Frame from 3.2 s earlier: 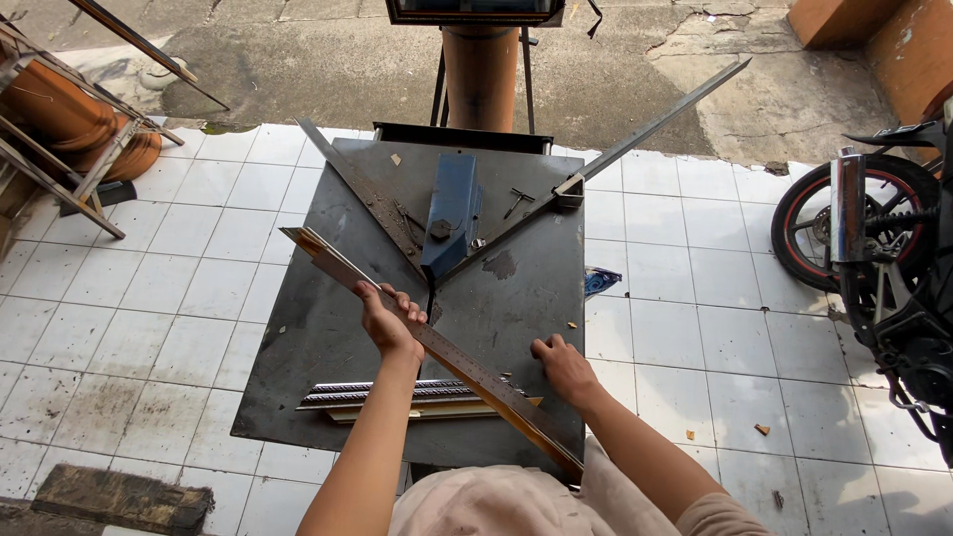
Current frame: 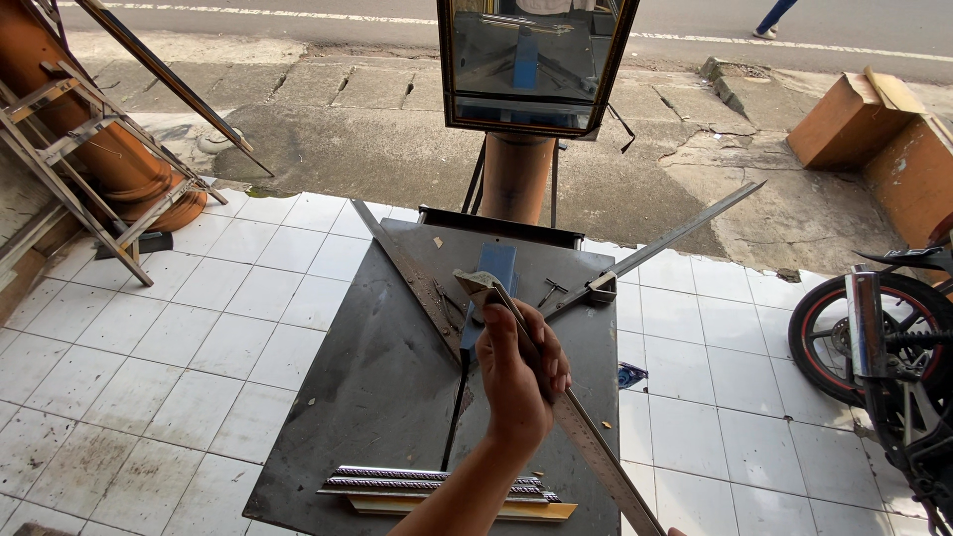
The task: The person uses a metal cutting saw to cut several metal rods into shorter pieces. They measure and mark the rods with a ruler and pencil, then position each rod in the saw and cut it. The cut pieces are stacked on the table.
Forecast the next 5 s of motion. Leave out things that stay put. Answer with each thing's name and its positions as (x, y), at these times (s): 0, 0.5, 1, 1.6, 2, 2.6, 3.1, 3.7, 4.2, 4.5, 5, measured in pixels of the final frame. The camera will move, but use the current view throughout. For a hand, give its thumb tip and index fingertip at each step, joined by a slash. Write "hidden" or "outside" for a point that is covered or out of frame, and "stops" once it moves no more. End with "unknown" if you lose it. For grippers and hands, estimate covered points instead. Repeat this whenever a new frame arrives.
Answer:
long patterned silver moulding strip: (581, 409) (580, 412) (579, 431) (639, 465) (655, 480) (658, 474) (653, 464) stops
steel ruler: (588, 442) (584, 449) (573, 455) (619, 444) (593, 435) (596, 435) (596, 429) (591, 427) stops
black pen: hidden hidden outside (703, 496) (645, 409) (659, 399) (661, 394) (653, 390) (647, 391) stops
left hand: (494, 314)/(539, 342) (491, 318)/(535, 340) (441, 277)/(491, 303) (369, 254)/(408, 267) (379, 279)/(422, 290) (380, 296)/(423, 305) (381, 294)/(427, 303) (375, 293)/(420, 302) stops

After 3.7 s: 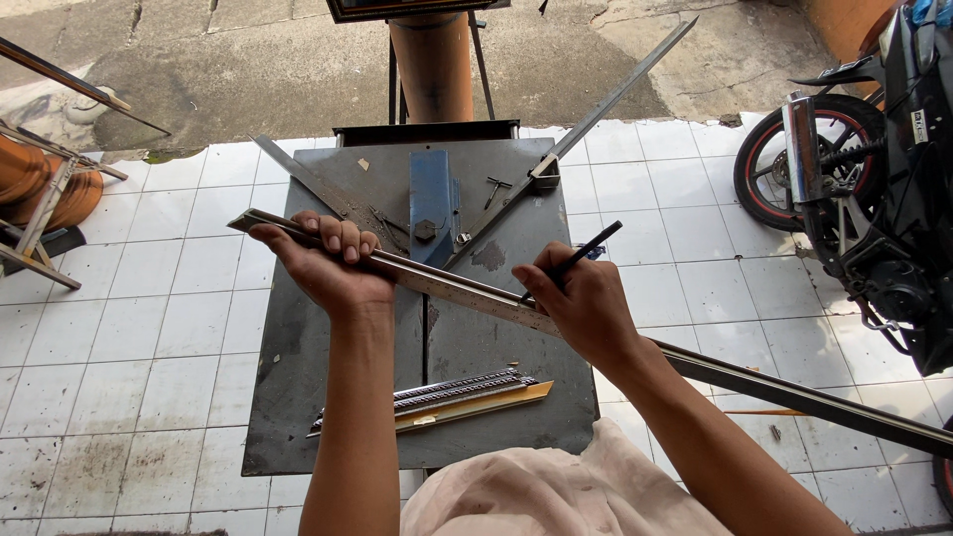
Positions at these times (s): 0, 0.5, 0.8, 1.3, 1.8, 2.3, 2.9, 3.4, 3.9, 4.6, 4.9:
long patterned silver moulding strip: (588, 329) (587, 331) (586, 330) (584, 332) (579, 335) (512, 396) (531, 490) (443, 482) (413, 469) (517, 250) (582, 114)
steel ruler: (518, 313) (517, 314) (516, 313) (515, 315) (510, 319) (494, 398) (479, 461) (484, 440) (481, 450) stops
black pen: (573, 259) (568, 261) (570, 262) (567, 265) (559, 268) (572, 411) (519, 454) (514, 447) (518, 421) stops
left hand: (253, 229)/(311, 228) (248, 229)/(309, 226) (249, 230)/(310, 227) (248, 234)/(310, 231) (243, 246)/(304, 241) (204, 369)/(247, 362) (177, 465)/(235, 462) outside/(168, 509) (84, 412)/(136, 401) (327, 169)/(362, 170) (484, 286)/(478, 264)
right hand: (519, 267)/(528, 287) (516, 269)/(525, 290) (518, 269)/(526, 290) (516, 272)/(525, 294) (510, 275)/(514, 294) (549, 408)/(543, 391) (490, 453)/(494, 462) (490, 438)/(488, 430) (515, 434)/(535, 410) (511, 127)/(503, 128) (650, 4)/outside

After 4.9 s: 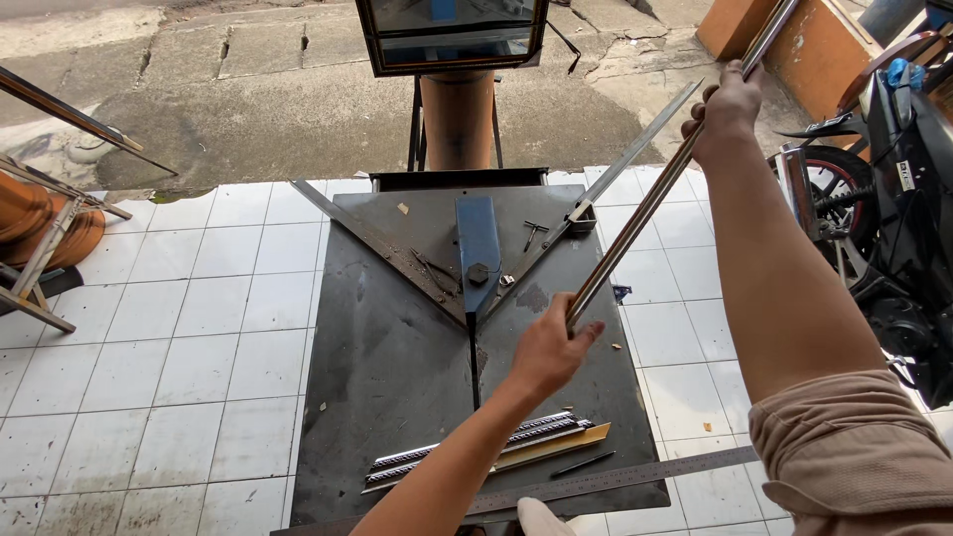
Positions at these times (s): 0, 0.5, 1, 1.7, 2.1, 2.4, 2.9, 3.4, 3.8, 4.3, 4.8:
long patterned silver moulding strip: (677, 164) (477, 342) (426, 378) (390, 405) (383, 425) (388, 429) (421, 397) (427, 390) (427, 397) (421, 404) (414, 395)
left hand: (598, 325)/(577, 303) (288, 490)/(289, 487) outside (405, 408)/(402, 391) (399, 422)/(397, 411) (407, 413)/(401, 408) (398, 399)/(395, 389) (391, 397)/(386, 388) (389, 402)/(382, 394) (379, 416)/(374, 409) (373, 403)/(381, 385)
right hand: (730, 70)/(741, 66) (563, 279)/(563, 281) (493, 330)/(506, 314) (518, 401)/(506, 372) (519, 309)/(526, 286) (515, 303)/(526, 282) (511, 306)/(521, 283) (494, 301)/(521, 288) (494, 306)/(523, 292) (489, 306)/(521, 292) (479, 305)/(513, 290)

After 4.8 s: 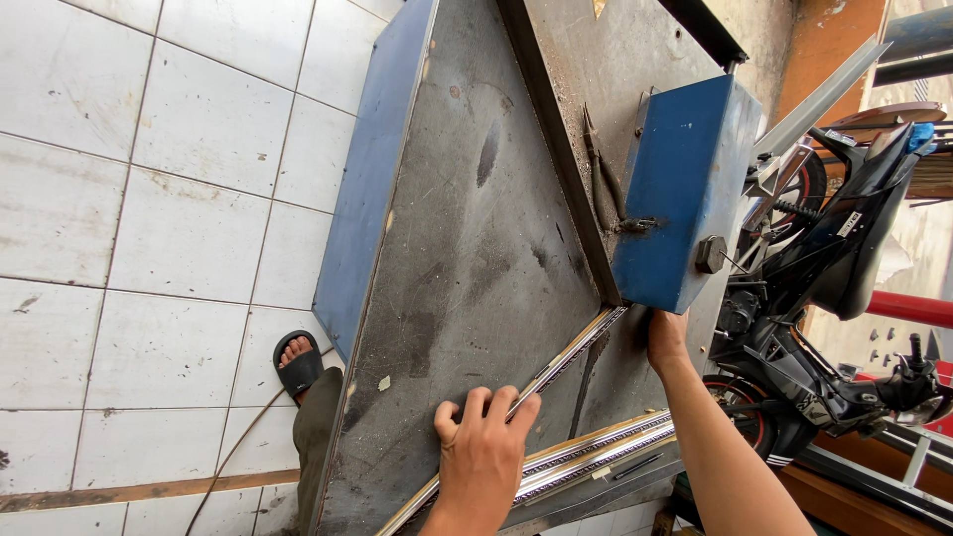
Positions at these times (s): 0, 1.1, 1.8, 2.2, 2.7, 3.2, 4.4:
long patterned silver moulding strip: (529, 392) (518, 346) (518, 315) (515, 315) (443, 426) (452, 396) (519, 425)
short patterned silver moulding piece: hidden hidden hidden hidden (726, 287) (710, 275) (658, 262)
left hand: (507, 427)/(531, 403) (577, 420)/(585, 409) (595, 374)/(600, 362) (600, 373)/(605, 361) (564, 478)/(610, 437) (668, 447)/(704, 414) (514, 265)/(514, 242)
right hand: (656, 287)/(679, 269) (688, 287)/(707, 260) (705, 250)/(725, 226) (710, 249)/(729, 225) (714, 298)/(731, 276) (697, 290)/(719, 270) (659, 269)/(675, 249)

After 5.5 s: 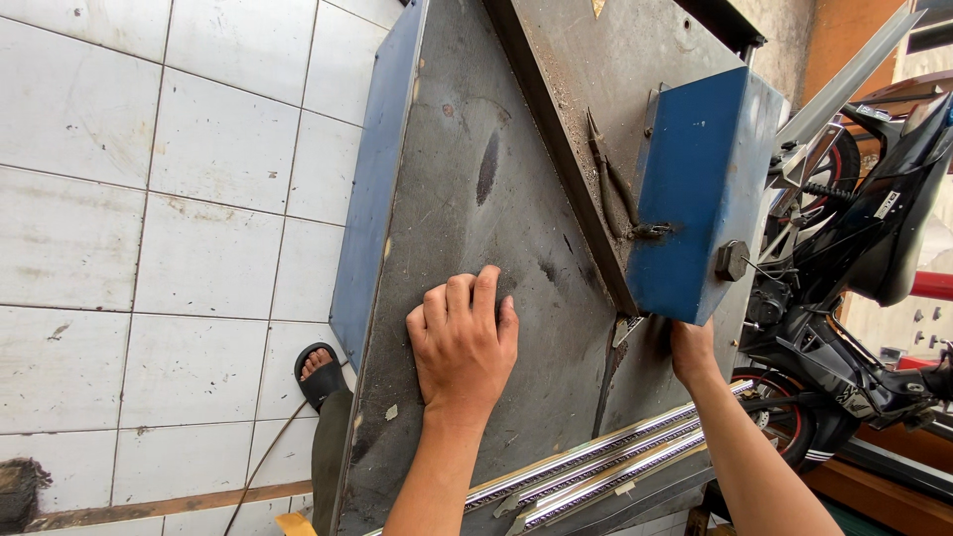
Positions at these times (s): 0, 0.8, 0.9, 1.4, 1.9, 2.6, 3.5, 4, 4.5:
short patterned silver moulding piece: (628, 328) (704, 287) (705, 291) (731, 245) (715, 275) (679, 284) (724, 243) (716, 260) (722, 240)
left hand: (503, 305)/(493, 276) (555, 322)/(552, 286) (551, 324)/(547, 288) (563, 267)/(560, 233) (559, 305)/(559, 268) (540, 300)/(538, 262) (559, 266)/(555, 227) (554, 284)/(551, 248) (564, 263)/(560, 223)
right hand: (664, 305)/(687, 283) (687, 302)/(714, 275) (688, 305)/(715, 278) (709, 263)/(735, 238) (696, 291)/(723, 263) (680, 291)/(701, 275) (703, 262)/(728, 239) (697, 279)/(724, 252) (701, 259)/(729, 233)

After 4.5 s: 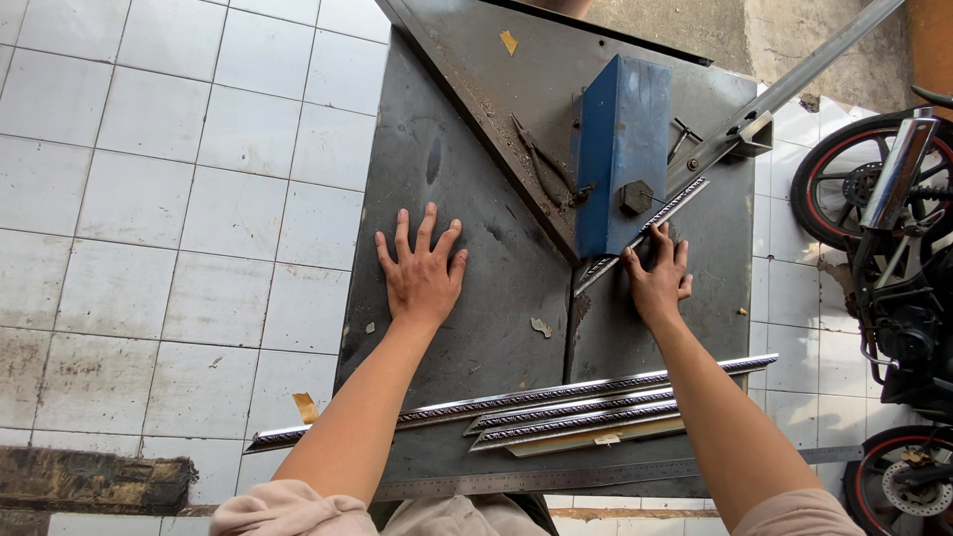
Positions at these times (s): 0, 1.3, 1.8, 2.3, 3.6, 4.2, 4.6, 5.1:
short patterned silver moulding piece: (643, 235) (634, 263) (637, 229) (637, 256) (691, 259) (710, 254) stops
metal stop block clamp: (753, 134) (753, 134) (753, 134) (753, 134) (753, 134) (766, 158) (757, 154) (746, 182)
left hand: (463, 254)/(457, 226) (455, 275)/(448, 248) (458, 237)/(451, 210) (454, 272)/(447, 244) (763, 270)/(716, 240) (771, 284)/(734, 248) stops
right hand: (625, 253)/(652, 229) (625, 277)/(645, 257) (629, 241)/(652, 220) (627, 273)/(648, 255) (791, 216)/(789, 214) (762, 141)/(757, 135) (768, 131)/(764, 124) (758, 146)/(741, 134)

